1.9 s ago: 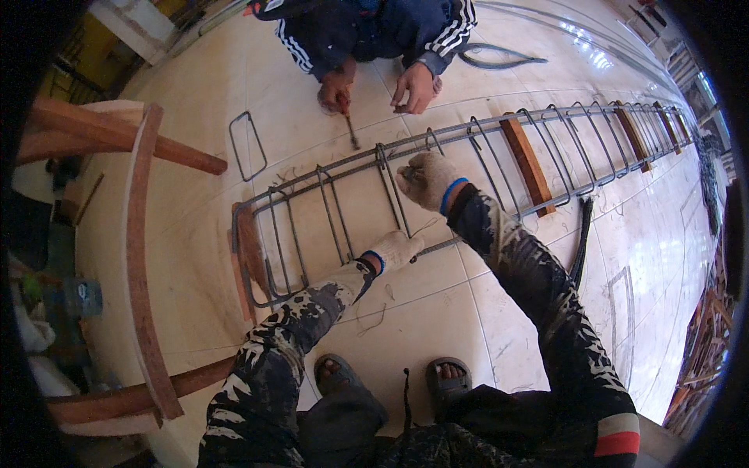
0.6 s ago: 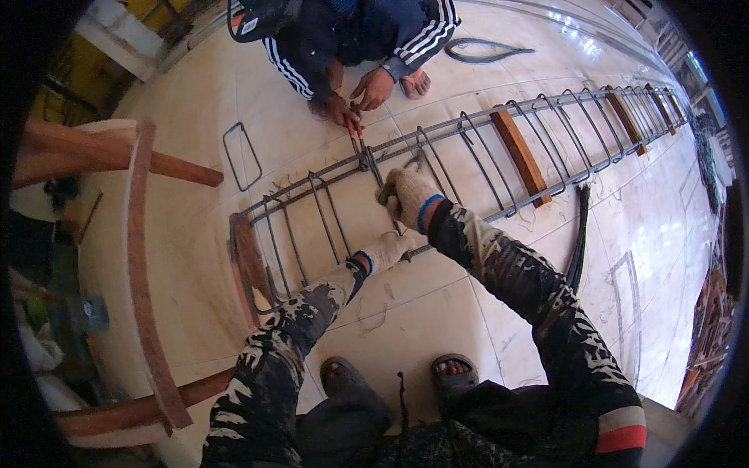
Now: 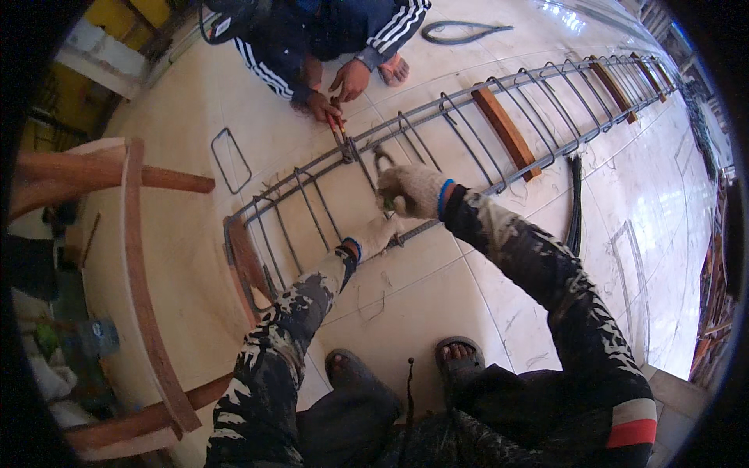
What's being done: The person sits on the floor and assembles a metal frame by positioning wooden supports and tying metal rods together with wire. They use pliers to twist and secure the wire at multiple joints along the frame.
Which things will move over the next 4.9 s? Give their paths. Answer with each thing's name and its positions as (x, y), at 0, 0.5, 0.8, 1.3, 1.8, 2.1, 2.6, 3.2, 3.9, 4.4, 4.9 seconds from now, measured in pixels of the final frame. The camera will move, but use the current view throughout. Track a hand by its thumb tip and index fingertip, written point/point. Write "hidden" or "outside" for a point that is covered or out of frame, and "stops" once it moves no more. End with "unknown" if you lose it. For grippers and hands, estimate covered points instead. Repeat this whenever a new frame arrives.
green-handled pliers: (386, 184) (500, 261) (458, 304) (420, 278) (461, 309) (469, 304) stops
short piece of tie wire: hidden hidden hidden hidden (392, 284) (416, 302) (409, 295) (403, 253) (402, 246) (404, 242) (407, 240)
left hand: (402, 225)/(395, 238) (407, 221)/(395, 233) (403, 219)/(393, 234) (404, 223)/(407, 237) (404, 235)/(402, 250) (428, 274)/(438, 288) (424, 319)/(421, 309) (400, 229)/(400, 238) (395, 226)/(391, 231) (401, 231)/(395, 231) (408, 253)/(406, 244)
right hand: (395, 198)/(387, 192) (495, 292)/(502, 283) (479, 320)/(473, 310) (437, 298)/(435, 289) (478, 329)/(480, 321) (436, 285)/(442, 277) (409, 280)/(408, 285) (399, 248)/(400, 256) (409, 253)/(404, 257) (415, 248)/(416, 248) (407, 224)/(410, 222)

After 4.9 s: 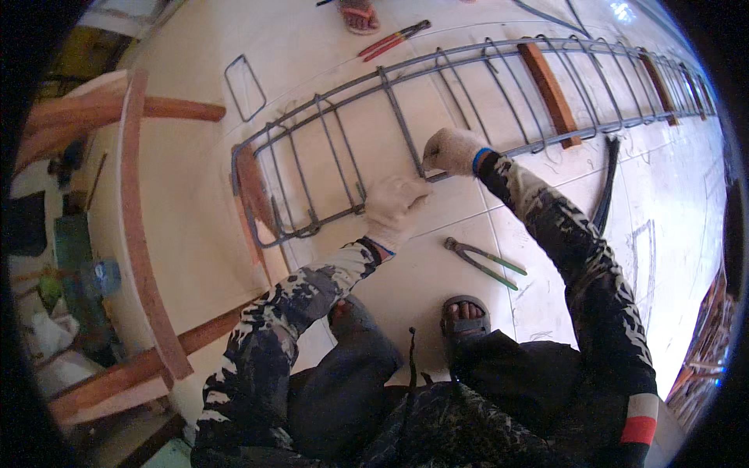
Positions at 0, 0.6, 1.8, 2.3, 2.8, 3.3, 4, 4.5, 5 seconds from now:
left hand: (426, 197)/(425, 187) (423, 182)/(410, 180) (424, 189)/(421, 173) (419, 190)/(424, 185) (408, 198)/(419, 183) (422, 192)/(423, 183) (424, 168)/(415, 177) (412, 179)/(407, 180) (429, 213)/(429, 197)
right hand: (427, 165)/(429, 164) (436, 173)/(440, 165) (443, 200)/(439, 195) (439, 197)/(437, 195) (433, 194)/(408, 184) (416, 184)/(413, 179) (411, 180)/(407, 195) (427, 184)/(426, 189) (406, 169)/(416, 159)

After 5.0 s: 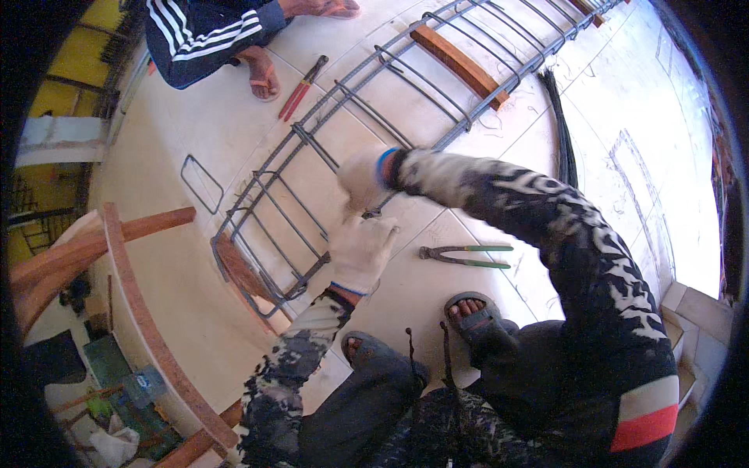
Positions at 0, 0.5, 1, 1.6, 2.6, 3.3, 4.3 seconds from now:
green-handled pliers: (463, 255) (459, 254) (461, 254) (417, 272) (403, 262) (395, 263) (405, 272)
left hand: (390, 234)/(384, 221) (366, 216)/(362, 215) (354, 208)/(367, 215) (360, 231)/(347, 225) (370, 238)/(366, 236) (385, 226)/(402, 240) (382, 239)/(397, 246)
right hand: (353, 205)/(361, 191) (447, 245)/(448, 226) (470, 264)/(471, 255) (438, 284)/(413, 274) (395, 263)/(397, 258) (374, 270)/(384, 257) (396, 266)/(374, 268)

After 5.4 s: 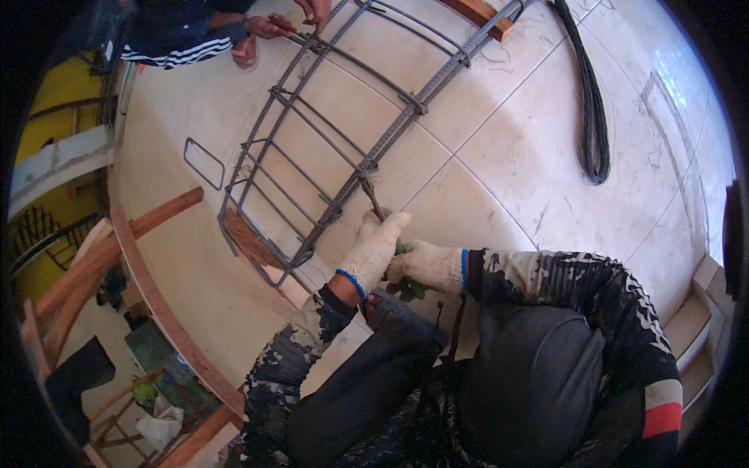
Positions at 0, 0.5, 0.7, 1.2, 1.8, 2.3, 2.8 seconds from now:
green-handled pliers: (387, 232) (387, 227) (395, 232) (404, 206) (402, 228) (405, 222) (400, 226)
left hand: (401, 213)/(395, 221) (393, 214)/(394, 229) (396, 209)/(407, 224) (426, 203)/(427, 223) (395, 204)/(412, 207) (408, 196)/(414, 214) (400, 190)/(408, 211)
right hand: (384, 274)/(382, 272) (386, 272)/(390, 269) (394, 255)/(390, 265) (402, 246)/(406, 260) (426, 218)/(395, 240) (397, 257)/(401, 268) (388, 266)/(392, 267)

